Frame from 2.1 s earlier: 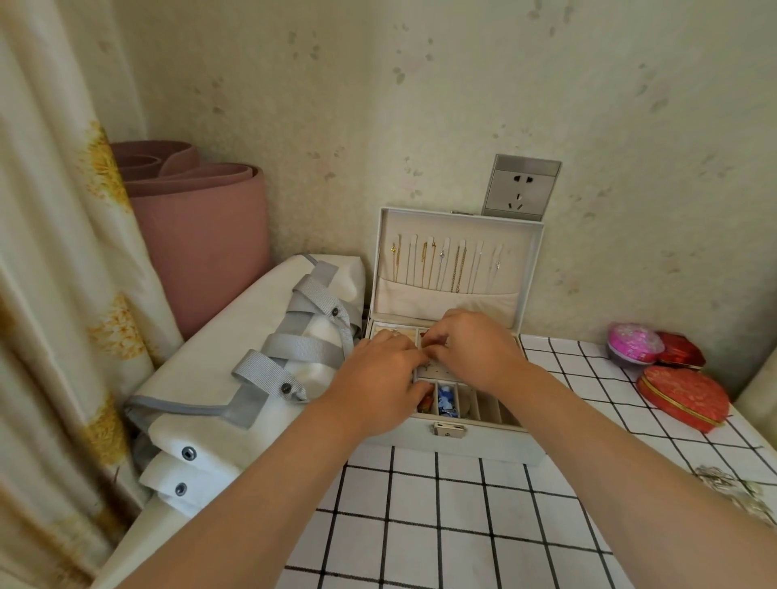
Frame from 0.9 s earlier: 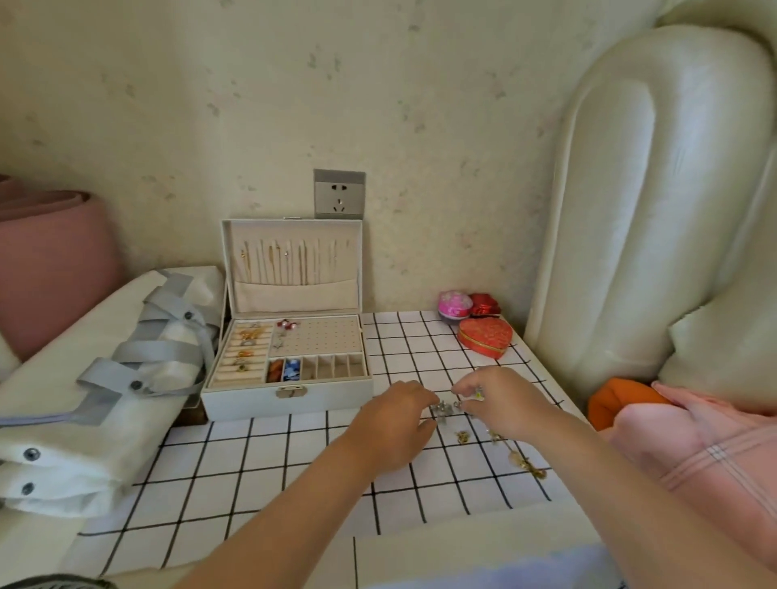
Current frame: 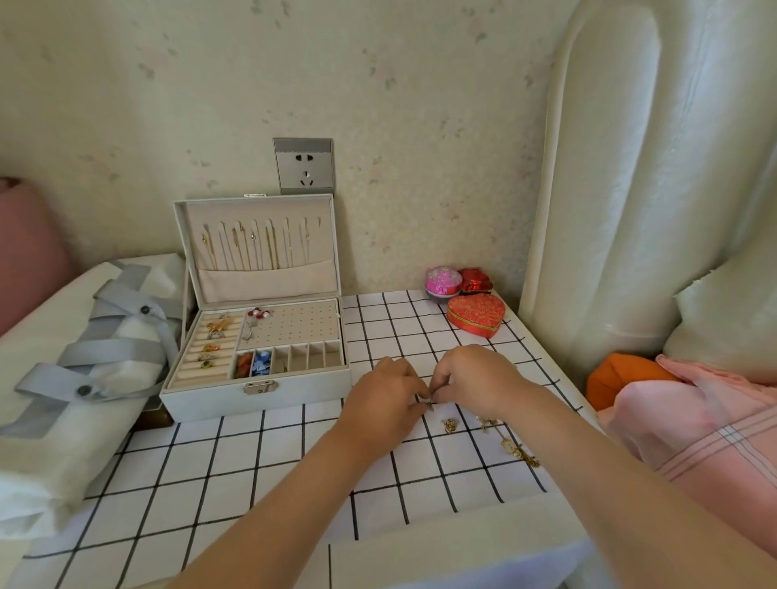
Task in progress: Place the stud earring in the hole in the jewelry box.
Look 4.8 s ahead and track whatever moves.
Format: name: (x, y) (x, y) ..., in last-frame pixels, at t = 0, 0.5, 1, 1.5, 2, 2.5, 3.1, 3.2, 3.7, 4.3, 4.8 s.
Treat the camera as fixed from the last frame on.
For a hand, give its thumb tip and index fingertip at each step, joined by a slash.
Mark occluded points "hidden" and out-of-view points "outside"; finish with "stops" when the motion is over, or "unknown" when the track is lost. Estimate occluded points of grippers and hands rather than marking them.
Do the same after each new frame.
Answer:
small silver stud earring: (421, 400) (416, 405) (328, 338) (203, 311) (206, 314) (208, 295) (247, 319) (246, 321) (251, 319) (247, 325) (240, 325)
small silver stud earring: (431, 395) (427, 365) (367, 335) (270, 323) (265, 326) (265, 326) hidden hidden hidden hidden (269, 322)
left hand: (428, 397)/(433, 387) (426, 402)/(429, 404) (326, 340)/(339, 332) (211, 315)/(215, 304) (220, 323)/(218, 313) (218, 294)/(209, 289) (239, 332)/(255, 312) (241, 332)/(256, 313) (246, 334)/(253, 308) (245, 336)/(253, 313) (253, 336)/(263, 314)
right hand: (432, 394)/(428, 396) (428, 371)/(417, 362) (367, 338)/(361, 333) (269, 329)/(264, 322) (268, 304)/(253, 299) (219, 295)/(214, 295) (251, 313)/(254, 313) (251, 315)/(254, 319) (260, 320)/(256, 323) (260, 325)/(253, 328) (280, 324)/(270, 324)

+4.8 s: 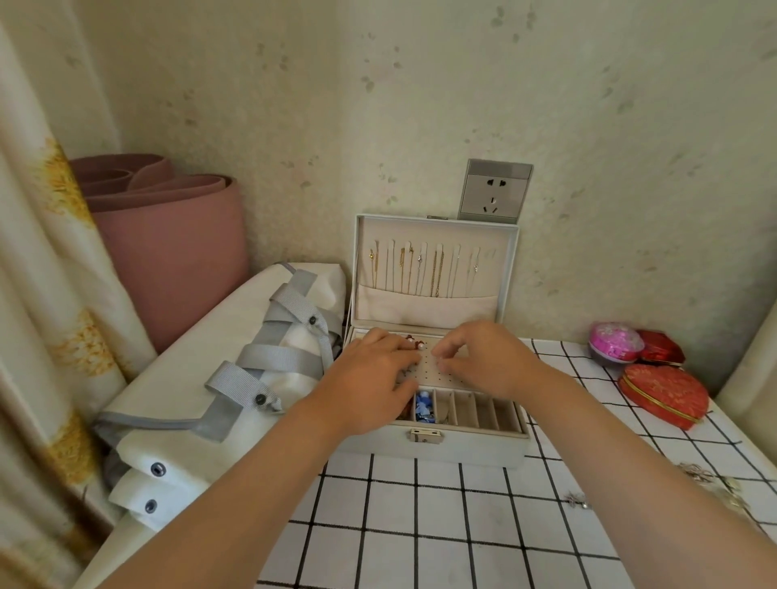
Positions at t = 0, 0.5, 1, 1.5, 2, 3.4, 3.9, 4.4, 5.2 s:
small silver stud earring: (437, 359) (411, 336) (396, 369) (404, 360) (406, 323) (423, 355) stops
silver pearl stud earring: (573, 499) (573, 499) (573, 499) (573, 499) (573, 499) (573, 499) (573, 499) (573, 499) (607, 499)
silver pearl stud earring: (584, 504) (584, 504) (584, 504) (584, 504) (584, 504) (584, 504) (584, 504) (584, 504) (639, 497)
left hand: (418, 372)/(426, 347) (409, 335)/(415, 327) (388, 368)/(400, 370) (404, 359)/(407, 364) (402, 316)/(411, 330) (422, 375)/(421, 345) (428, 373)/(428, 342) (563, 415)/(561, 395) (604, 498)/(621, 487)
right hand: (441, 362)/(430, 359) (416, 340)/(413, 331) (402, 372)/(395, 372) (401, 360)/(390, 352) (411, 322)/(406, 314) (429, 352)/(420, 353) (433, 353)/(429, 355) (596, 419)/(588, 419) (643, 495)/(632, 491)

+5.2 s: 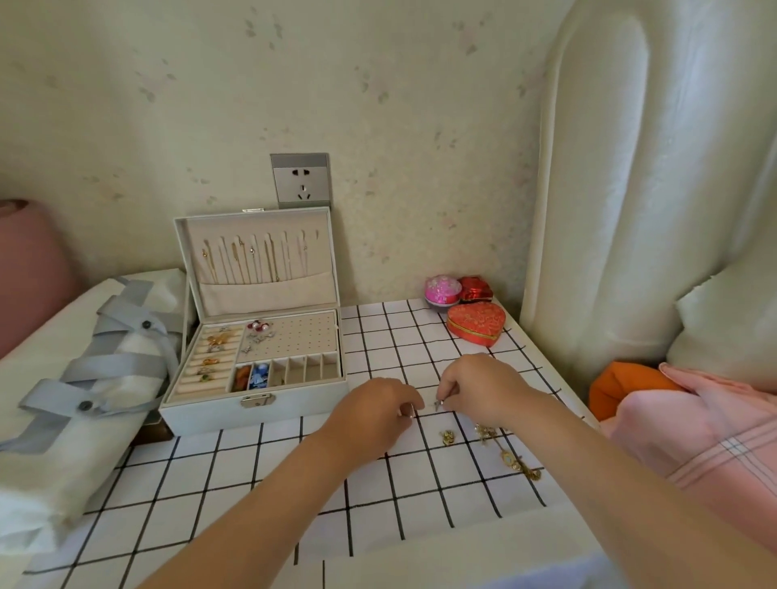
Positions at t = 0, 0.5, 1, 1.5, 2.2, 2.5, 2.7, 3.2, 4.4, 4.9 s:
silver pearl stud earring: (414, 412) (391, 375) (260, 340) (236, 327) (224, 318) (229, 321) (231, 317) (247, 330) hidden hidden
silver pearl stud earring: (438, 403) (394, 349) (298, 330) (279, 339) (264, 339) (257, 339) stops
left hand: (410, 411)/(424, 400) (394, 378)/(397, 375) (265, 346)/(265, 339) (234, 324)/(237, 320) (217, 305)/(227, 312) (227, 316)/(231, 310) (226, 310)/(231, 308) (235, 335)/(248, 329) (244, 347)/(259, 333) (256, 356)/(272, 345)
right hand: (442, 401)/(435, 401) (399, 347)/(389, 345) (300, 330)/(293, 326) (279, 333)/(274, 328) (233, 315)/(230, 314) (236, 317)/(226, 317) (235, 309)/(235, 308) (255, 327)/(250, 331) (288, 317)/(277, 318) (280, 336)/(269, 338)

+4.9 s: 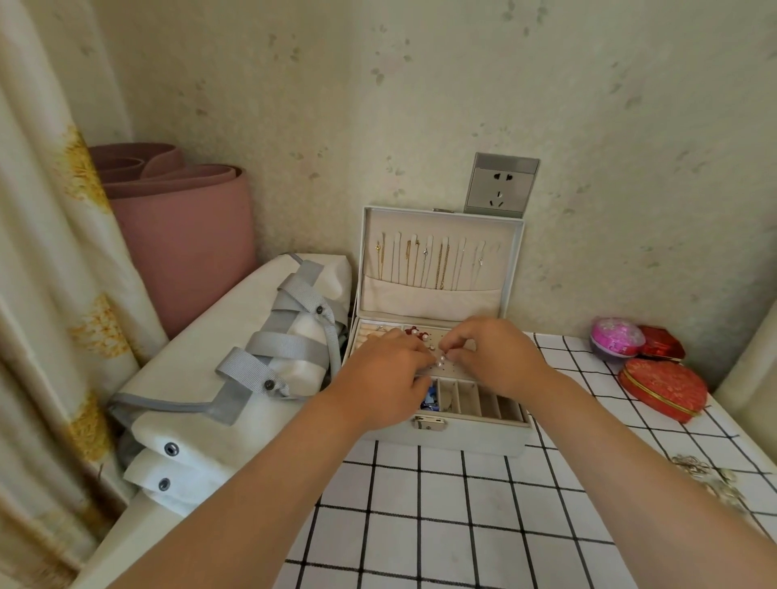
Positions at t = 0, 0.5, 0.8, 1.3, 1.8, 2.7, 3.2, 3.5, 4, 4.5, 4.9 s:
silver pearl stud earring: (442, 359) (443, 335) (434, 327) (448, 341) (440, 361) (441, 364) (447, 367) stops
small crystal stud earring: (594, 492) (594, 492) (594, 492) (594, 492) (594, 492) (594, 492) (594, 492) (594, 492) (594, 492) (564, 480) (471, 365)
small crystal stud earring: hidden hidden hidden hidden hidden hidden (629, 485) (629, 485) (624, 486) (588, 422) (494, 367)
left hand: (429, 371)/(440, 360) (446, 341)/(444, 327) (433, 323)/(439, 329) (431, 341)/(441, 339) (427, 370)/(436, 364) (437, 365)/(449, 348) (580, 427)/(592, 415) (616, 494)/(633, 472) (607, 498)/(620, 473) (592, 489)/(602, 490) (469, 370)/(491, 367)
right hand: (446, 352)/(436, 352) (442, 322)/(442, 321) (436, 327)/(433, 319) (450, 340)/(443, 333) (448, 361)/(446, 369) (446, 356)/(448, 359) (606, 433)/(595, 429) (651, 485)/(624, 467) (631, 489)/(613, 481) (586, 419)/(583, 414) (494, 371)/(490, 363)

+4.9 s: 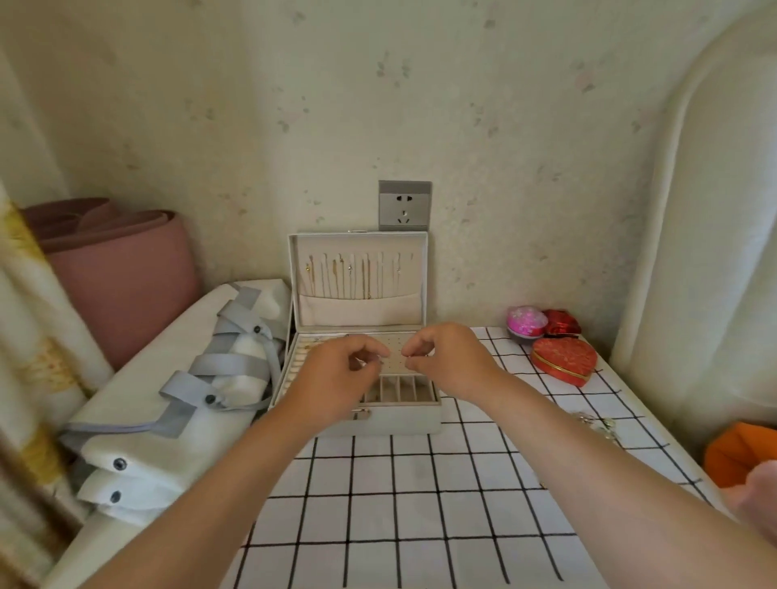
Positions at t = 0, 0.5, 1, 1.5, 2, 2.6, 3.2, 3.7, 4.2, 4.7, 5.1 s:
small crystal stud earring: (382, 358) (334, 343) (329, 337) (327, 334) (328, 321) (333, 338) (346, 359) stops
small crystal stud earring: (406, 358) (371, 356) hidden hidden hidden hidden hidden (377, 356) (375, 355) (344, 330) (341, 331)
left hand: (378, 362)/(392, 356) (333, 343)/(328, 339) (327, 330)/(326, 353) (319, 324)/(328, 346) (326, 327)/(331, 328) (322, 337)/(331, 343) (331, 372)/(340, 368) (340, 371)/(356, 359) (341, 363)/(355, 347) (339, 333)/(344, 325) (339, 333)/(345, 331)
right hand: (405, 361)/(401, 355) (374, 358)/(366, 356) (329, 343)/(317, 335) (328, 336)/(323, 338) (329, 317)/(326, 313) (333, 337)/(328, 333) (345, 358)/(344, 362) (388, 332)/(371, 333) (376, 351)/(370, 352) (347, 332)/(345, 323) (345, 332)/(342, 326)

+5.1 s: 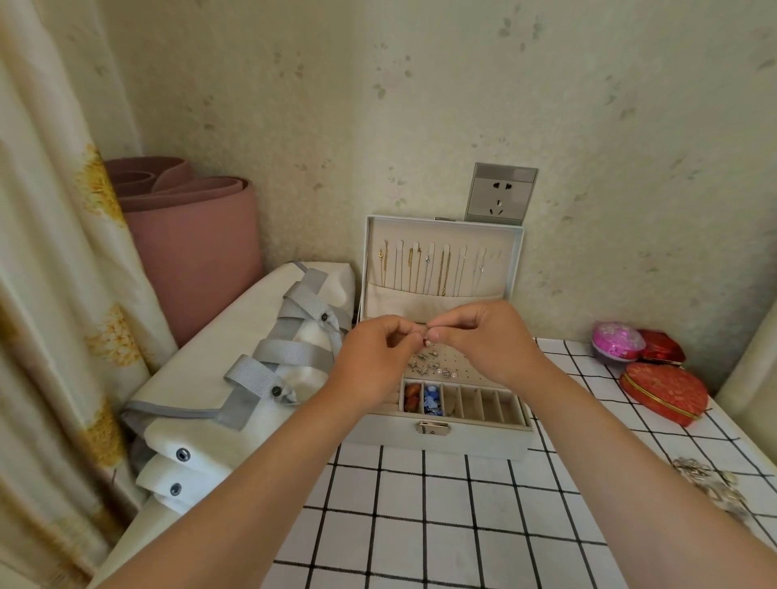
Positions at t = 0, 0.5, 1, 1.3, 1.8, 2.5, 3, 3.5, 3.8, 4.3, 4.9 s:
small crystal stud earring: (425, 332) (444, 355) stops
gold stud earring: hidden hidden hidden hidden (671, 550) (680, 545) (674, 539) (646, 518) (566, 414) (463, 341) (441, 316)
gold stud earring: hidden hidden hidden hidden (679, 550) (686, 540) (682, 530) (668, 488) (589, 410) (469, 359) (466, 356)
left hand: (422, 335)/(430, 333) (437, 387)/(435, 355) (438, 386)/(436, 354) (445, 373)/(442, 344) (586, 425)/(584, 406) (692, 550)/(663, 532) (673, 546)/(667, 530) (641, 506)/(635, 500) (561, 412)/(564, 412) (460, 338)/(462, 336) (438, 312)/(440, 322)
right hand: (430, 334)/(426, 326) (449, 352)/(445, 358) (448, 354)/(443, 361) (459, 350)/(450, 350) (607, 436)/(594, 430) (674, 542)/(654, 535) (672, 512)/(661, 524) (649, 459)/(645, 472) (580, 389)/(575, 394) (467, 355)/(457, 356) (445, 319)/(434, 314)

